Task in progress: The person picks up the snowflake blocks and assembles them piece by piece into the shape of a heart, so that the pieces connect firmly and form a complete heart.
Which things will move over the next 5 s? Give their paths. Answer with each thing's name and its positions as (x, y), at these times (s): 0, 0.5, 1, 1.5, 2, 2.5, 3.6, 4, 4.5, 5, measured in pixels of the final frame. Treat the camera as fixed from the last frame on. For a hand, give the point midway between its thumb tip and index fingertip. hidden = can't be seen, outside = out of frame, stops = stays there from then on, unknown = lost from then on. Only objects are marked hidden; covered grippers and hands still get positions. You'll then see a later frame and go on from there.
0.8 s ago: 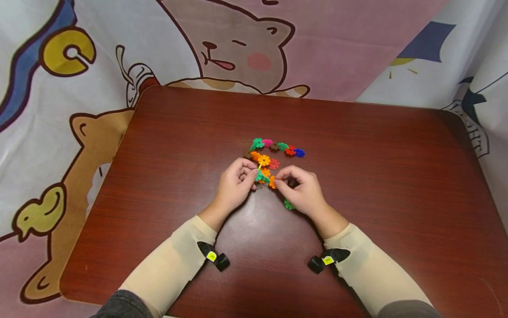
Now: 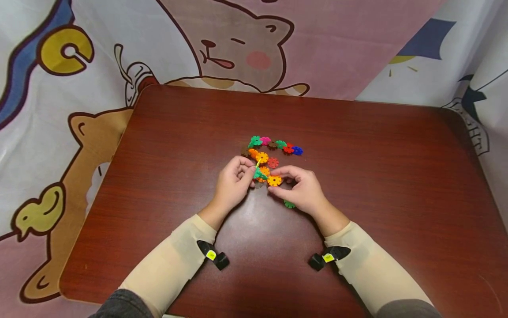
yellow snowflake block: (275, 181) (273, 180) (274, 179) (274, 181) (273, 180) (269, 177) (270, 178) (270, 177) (266, 173) (264, 175)
red snowflake block: (273, 163) (273, 163) (273, 163) (273, 163) (273, 163) (272, 163) (279, 175) (281, 173) (278, 174) (273, 178)
right hand: (277, 184) (275, 181) (274, 180) (274, 182) (274, 181) (284, 169) (285, 175) (285, 174) (282, 174) (279, 179)

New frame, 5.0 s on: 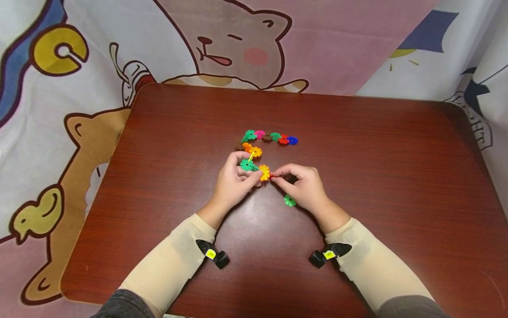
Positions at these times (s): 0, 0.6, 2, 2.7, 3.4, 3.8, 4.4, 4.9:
multicolored snowflake block chain: (249, 148) (255, 145) (263, 150) (262, 151) (262, 150) (258, 150) stops
yellow snowflake block: (264, 173) (262, 172) (263, 182) (261, 184) (260, 183) (260, 180) (255, 173) (252, 170)
red snowflake block: (272, 176) (273, 175) (270, 182) (268, 182) (267, 182) (269, 177) (264, 171) (262, 171)
yellow snowflake block: (263, 169) (263, 169) (263, 169) (263, 169) (263, 169) (263, 169) (263, 169) (266, 179)

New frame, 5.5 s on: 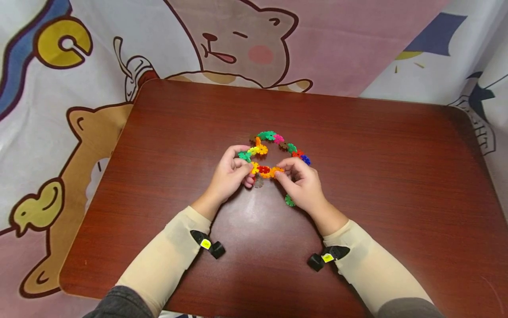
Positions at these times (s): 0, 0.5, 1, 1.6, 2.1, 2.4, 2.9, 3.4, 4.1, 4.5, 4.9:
red snowflake block: (264, 170) (263, 170) (264, 171) (260, 167) (259, 167) (260, 170) (258, 167) stops
yellow snowflake block: (276, 170) (274, 173) (272, 174) (269, 169) (268, 170) (269, 174) (267, 170) (266, 170) (263, 172) stops
orange snowflake block: (266, 176) (266, 176) (266, 176) (266, 176) (266, 176) (268, 180) (278, 170) (278, 169) (273, 177) stops
right hand: (282, 171) (279, 175) (275, 176) (275, 174) (274, 179) (274, 177) (283, 170) (283, 171) (278, 180) stops

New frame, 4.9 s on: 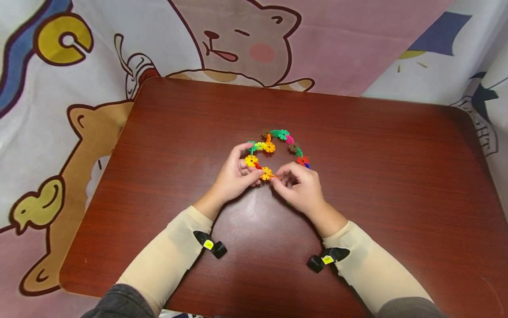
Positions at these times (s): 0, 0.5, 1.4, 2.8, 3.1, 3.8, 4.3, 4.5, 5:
yellow snowflake block: (251, 161) (242, 148) (244, 148) (245, 149) (246, 149) (247, 156) hidden hidden hidden
red snowflake block: (259, 166) (248, 153) (250, 153) (252, 154) (252, 155) hidden hidden hidden hidden
yellow snowflake block: (266, 174) (255, 160) (255, 161) (257, 161) (258, 161) (259, 166) stops
orange snowflake block: (275, 177) (260, 167) (262, 169) (263, 170) (264, 170) (264, 175) stops
light green snowflake block: (289, 200) (289, 199) (278, 202) (270, 181) (269, 182) (270, 183) (269, 186) stops
left hand: (262, 157) (251, 150) (255, 153) (257, 154) (257, 154) (262, 162) (266, 168) (266, 169) (265, 165)
right hand: (282, 180) (289, 198) (282, 205) (275, 184) (275, 185) stops

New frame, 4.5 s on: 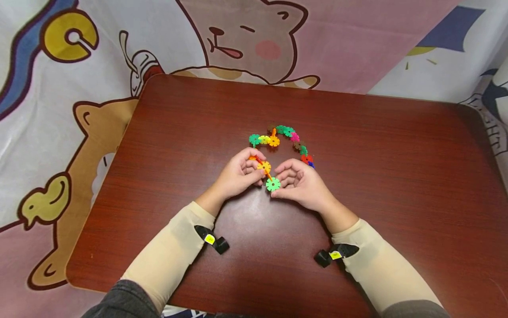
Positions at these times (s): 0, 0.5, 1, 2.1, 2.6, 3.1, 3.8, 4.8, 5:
multicolored snowflake block chain: (274, 141) (274, 140) (267, 136) (262, 137) (258, 135) (255, 134) (256, 133) (250, 130) (248, 130)
red snowflake block: hidden hidden hidden (248, 154) (246, 155) (244, 154) (247, 154) (240, 146) (238, 146)
yellow snowflake block: (264, 167) (263, 164) (255, 158) (259, 159) (254, 159) (253, 158) (253, 160) (247, 152) (247, 151)
orange snowflake block: (269, 175) (267, 173) (259, 165) (267, 163) (264, 162) (262, 162) (261, 166) (255, 157) (255, 156)
light green snowflake block: (273, 184) (271, 182) (263, 174) (275, 168) (272, 167) (271, 168) (268, 172) (263, 162) (262, 161)
red snowflake block: (255, 179) (255, 179) (255, 179) (267, 184) (272, 181) (282, 175) (276, 178) (271, 171) (269, 169)
brown snowflake block: (264, 182) (264, 182) (264, 182) (264, 182) (264, 182) (264, 182) (264, 182) (275, 180) (280, 172)
left hand: (271, 167) (270, 163) (259, 154) (265, 161) (263, 160) (262, 160) (267, 162) (259, 149) (258, 148)
right hand: (280, 187) (277, 187) (271, 189) (273, 181) (282, 182) (288, 177) (280, 181) (277, 181) (283, 173)

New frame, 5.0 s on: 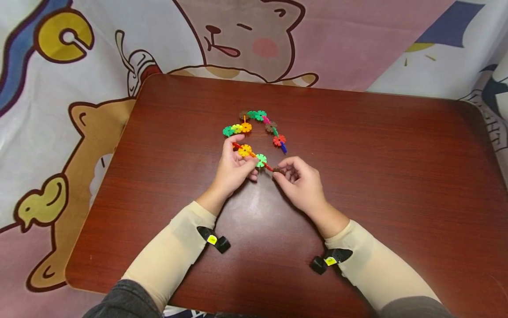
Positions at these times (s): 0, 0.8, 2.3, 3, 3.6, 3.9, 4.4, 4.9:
multicolored snowflake block chain: (246, 129) (244, 128) (253, 125) (255, 127) (259, 130) (258, 130) (258, 131) (262, 133)
brown snowflake block: (278, 170) (276, 171) (275, 179) stops
left hand: (256, 147) (255, 145) (270, 156) (276, 172) (275, 170) stops
right hand: (282, 172) (279, 172) (274, 179) (288, 154) (293, 159) (288, 157) (283, 162) (284, 164)

